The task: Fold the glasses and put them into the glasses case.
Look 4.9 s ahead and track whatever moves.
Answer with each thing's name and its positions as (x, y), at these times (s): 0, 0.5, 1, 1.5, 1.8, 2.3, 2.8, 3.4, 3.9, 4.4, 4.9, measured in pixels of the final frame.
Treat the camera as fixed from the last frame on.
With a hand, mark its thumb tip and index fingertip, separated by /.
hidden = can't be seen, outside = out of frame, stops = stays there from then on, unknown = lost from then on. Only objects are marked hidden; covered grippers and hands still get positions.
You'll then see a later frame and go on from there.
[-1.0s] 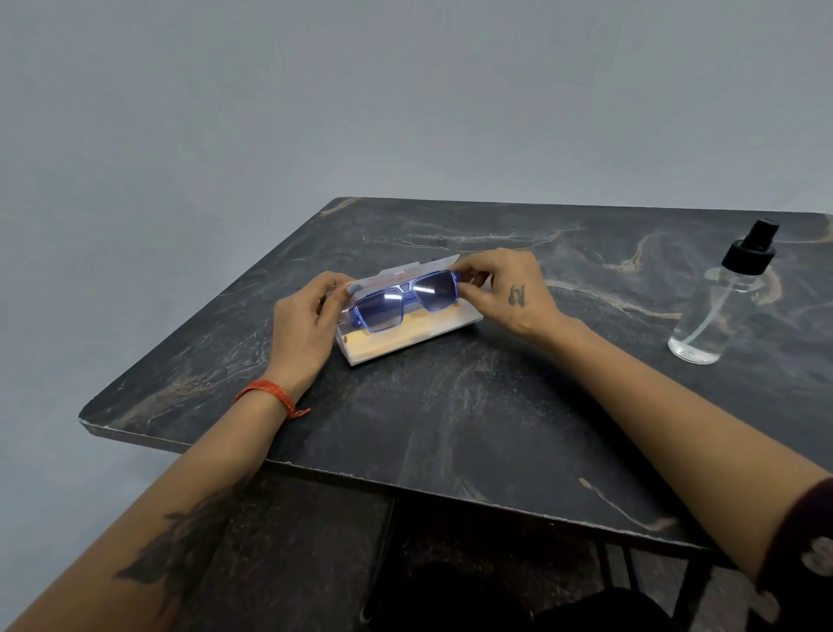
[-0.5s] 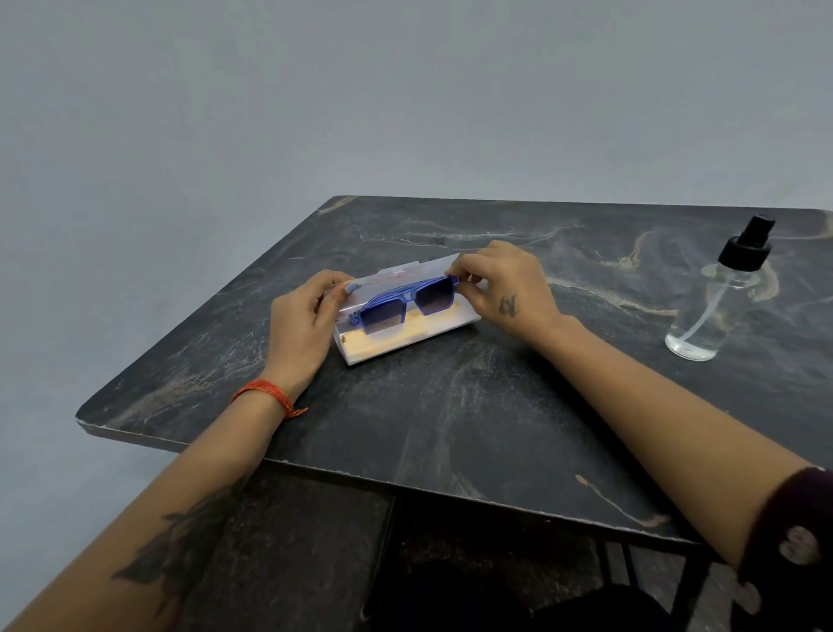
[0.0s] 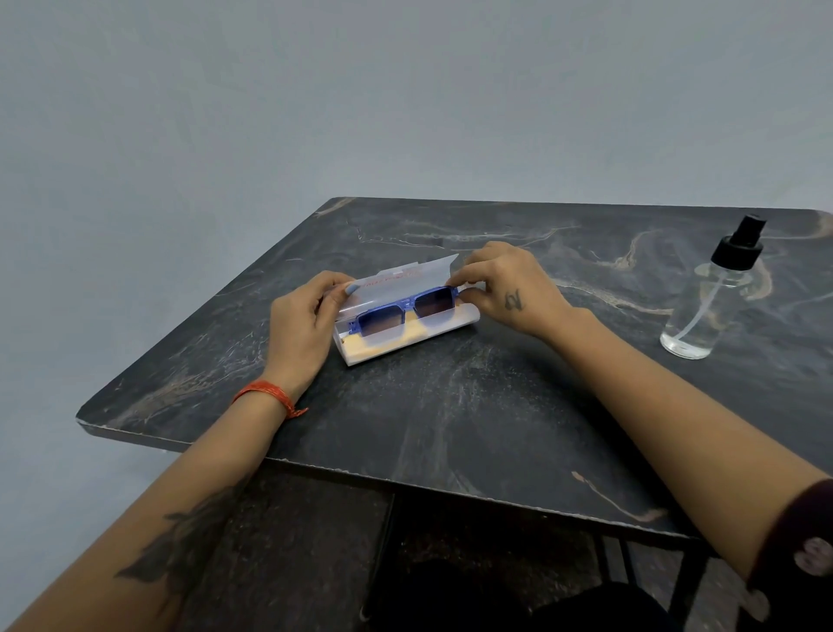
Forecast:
translucent plastic glasses case: (406, 314) (411, 312) (407, 321) (407, 323) (409, 323) (409, 324) (413, 316) (372, 283) (365, 288) (348, 294) (348, 294)
left hand: (343, 282)/(354, 280) (354, 287)/(366, 274) (391, 326)/(386, 300) (385, 324)/(388, 314) (387, 332)/(389, 318) (391, 337)/(391, 321) (406, 357)/(402, 299) (372, 321)/(349, 273) (372, 318)/(346, 279) (468, 305)/(454, 258) (687, 328)/(672, 270)
right hand: (461, 288)/(449, 281) (477, 278)/(463, 265) (426, 322)/(418, 264) (422, 323)/(421, 283) (429, 312)/(424, 290) (429, 314)/(427, 291) (442, 304)/(465, 288) (387, 271)/(395, 243) (379, 277)/(387, 254) (502, 236)/(507, 196) (692, 314)/(750, 267)

